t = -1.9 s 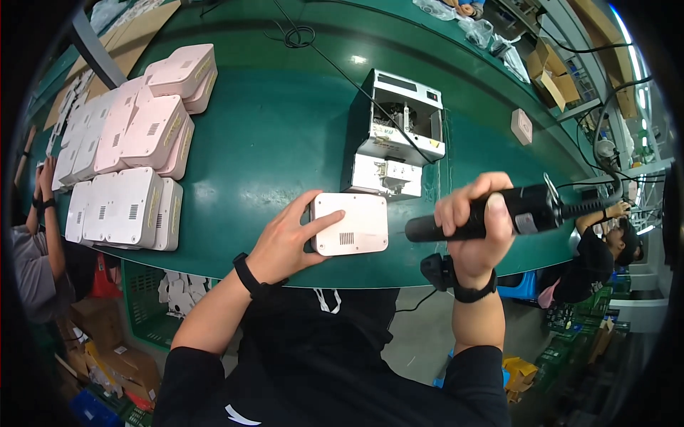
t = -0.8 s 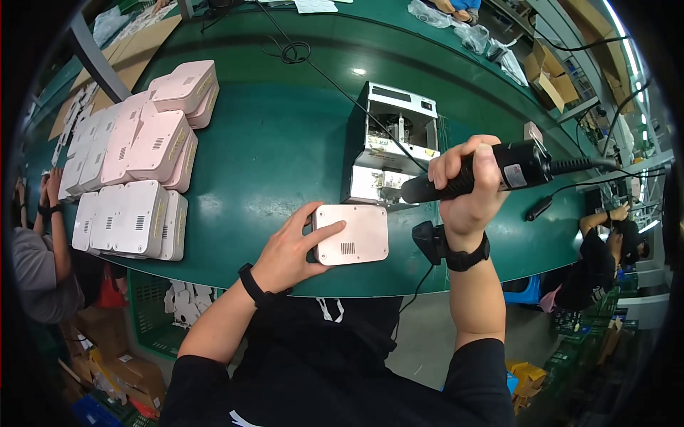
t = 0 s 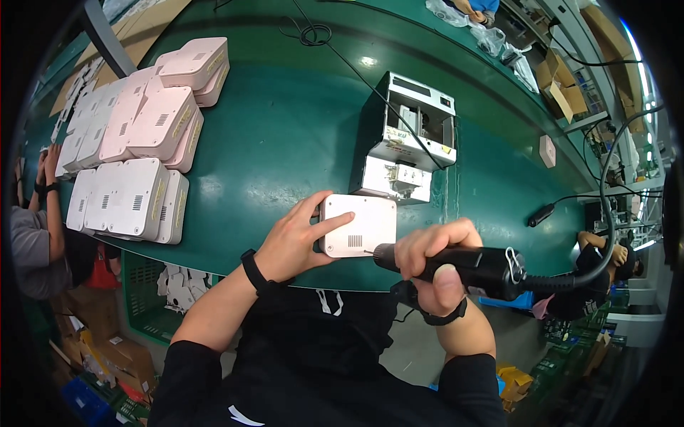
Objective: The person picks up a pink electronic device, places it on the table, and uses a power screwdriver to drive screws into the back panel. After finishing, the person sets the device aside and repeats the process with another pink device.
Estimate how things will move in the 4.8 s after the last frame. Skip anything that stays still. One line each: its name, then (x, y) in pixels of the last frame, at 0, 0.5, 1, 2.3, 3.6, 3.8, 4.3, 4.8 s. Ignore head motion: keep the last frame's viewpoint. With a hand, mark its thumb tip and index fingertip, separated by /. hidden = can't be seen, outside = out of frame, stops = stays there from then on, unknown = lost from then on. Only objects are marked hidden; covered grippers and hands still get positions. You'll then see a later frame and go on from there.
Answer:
black power screwdriver: (457, 268) (500, 211) (464, 252) (498, 255) (478, 260) (478, 247) (502, 232) (517, 192)
pink electronic device: (358, 225) (359, 226) (355, 223) (307, 266) (380, 1) stops
pink electronic device: (195, 62) (195, 62) (195, 62) (195, 62) (292, 162) (310, 236) stops
pink electronic device: (161, 122) (161, 122) (161, 122) (161, 122) (161, 122) (161, 122) (250, 126) (325, 153)
left hand: (333, 254)/(355, 216) (334, 256)/(357, 216) (345, 255)/(365, 210) (315, 254)/(313, 216) (273, 194)/(280, 141) (292, 266)/(315, 222) (257, 135)/(225, 97) (302, 155)/(295, 111)
right hand: (442, 274)/(435, 244) (513, 195)/(494, 179) (486, 261)/(454, 221) (530, 247)/(506, 230) (490, 245)/(483, 241) (485, 231)/(481, 226) (502, 211)/(499, 197) (529, 170)/(515, 159)

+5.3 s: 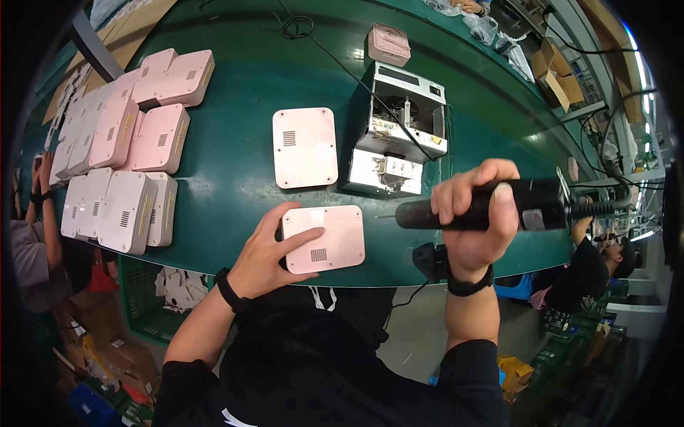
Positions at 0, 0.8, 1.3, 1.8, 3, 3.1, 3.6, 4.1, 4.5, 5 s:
black power screwdriver: (486, 207) (457, 202) (489, 169) (461, 180) (444, 183) (444, 182) (485, 196) (489, 211) (471, 239) (494, 207)
pink electronic device: (323, 238) (334, 237) (362, 227) (362, 226) (377, 225) (376, 225) (360, 233) (344, 222) hidden hidden
left hand: (311, 273)/(323, 232) (322, 270)/(335, 231) (345, 260)/(364, 220) (347, 259)/(366, 218) (362, 254)/(385, 218) (362, 253)/(385, 218) (342, 261)/(364, 224) (330, 252)/(346, 213) unknown
right hand: (503, 184)/(481, 173) (459, 191)/(448, 180) (496, 145)/(479, 138) (461, 159)/(447, 152) (440, 165)/(428, 156) (435, 166)/(424, 156) (489, 171)/(474, 160) (498, 191)/(480, 179) (472, 227)/(461, 214) (495, 185)/(482, 172)

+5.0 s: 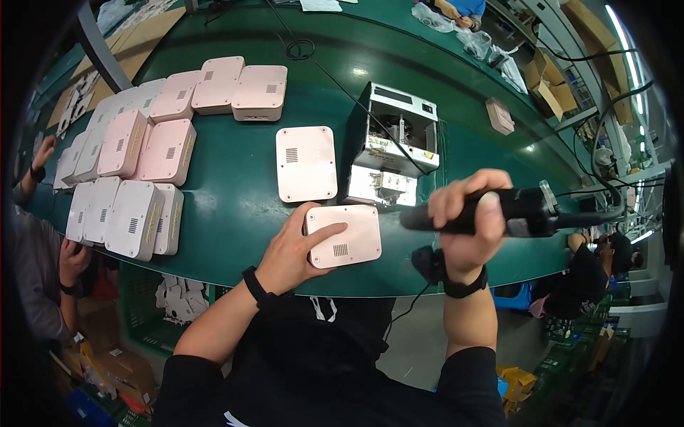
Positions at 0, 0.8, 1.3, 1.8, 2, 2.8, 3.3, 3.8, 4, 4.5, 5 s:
black power screwdriver: (483, 213) (433, 260) (435, 256) (467, 211) (443, 275) (398, 288) (525, 296) (528, 301) (528, 301) (522, 303) (514, 311)
pink electronic device: hidden (340, 236) (339, 235) (348, 240) (352, 241) (350, 237) (353, 198) (395, 81) (390, 68) (422, 66) (422, 66)
pink electronic device: (260, 92) (260, 92) (260, 92) (260, 92) (260, 92) (260, 92) (260, 92) (260, 92) (260, 92) (284, 64) (263, 86)
right hand: (483, 192)/(471, 182) (440, 263)/(426, 238) (431, 258)/(422, 230) (480, 187)/(457, 178) (456, 287)/(434, 244) (356, 309)/(372, 265) (567, 311)/(539, 277) (560, 304)/(534, 282) (553, 305)/(529, 282) (543, 309)/(524, 281) (540, 312)/(515, 290)

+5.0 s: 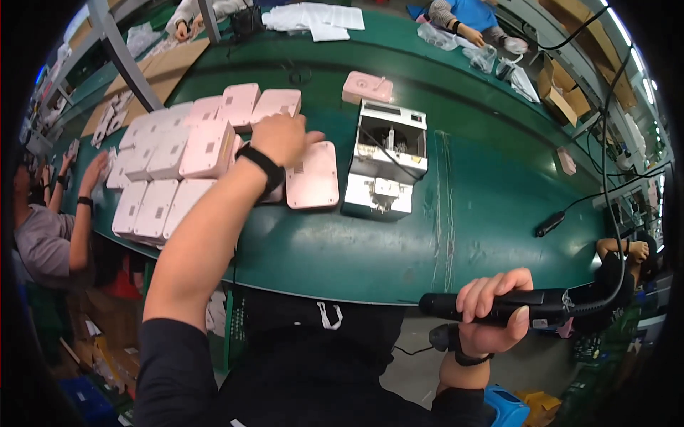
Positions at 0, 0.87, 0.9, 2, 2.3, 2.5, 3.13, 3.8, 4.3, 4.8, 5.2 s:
black power screwdriver: (498, 307) (462, 176) (459, 174) (427, 184) (425, 183) (447, 180) (421, 176) (419, 179) (427, 172) (389, 179) (395, 182)
pink electronic device: (312, 175) (348, 256) (348, 257) (349, 252) (348, 252) (353, 254) (367, 251) (368, 251) (380, 250) (374, 250) (373, 249)
left hand: (320, 142)/(298, 127) (329, 292)/(346, 253) (331, 290)/(347, 250) (332, 282)/(351, 245) (333, 284)/(352, 246) (337, 283)/(357, 245) (350, 279)/(370, 241) (354, 280)/(372, 241) (365, 277)/(387, 239) stops
right hand: (526, 306)/(500, 286) (470, 150)/(454, 149) (460, 144)/(447, 144) (414, 166)/(413, 171) (415, 165)/(413, 169) (443, 157)/(434, 155) (410, 156)/(406, 158) (413, 158)/(410, 161) (422, 146)/(415, 147) (366, 165)/(372, 165) (368, 165)/(372, 165)

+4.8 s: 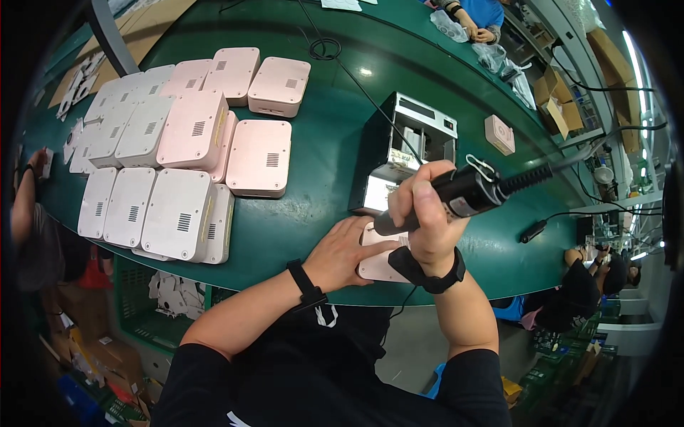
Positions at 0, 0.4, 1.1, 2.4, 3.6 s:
black power screwdriver: (440, 201) (446, 205) (499, 243) (488, 197) (505, 232)
pink electronic device: (385, 253) (385, 253) (367, 241) (368, 243) (375, 246)
left hand: (368, 277)/(399, 242) (367, 278)/(398, 243) (343, 269)/(371, 232) (347, 270)/(374, 233) (353, 274)/(378, 238)
right hand: (418, 181)/(419, 178) (421, 181)/(420, 179) (502, 224)/(486, 217) (493, 170)/(479, 166) (519, 213)/(503, 198)

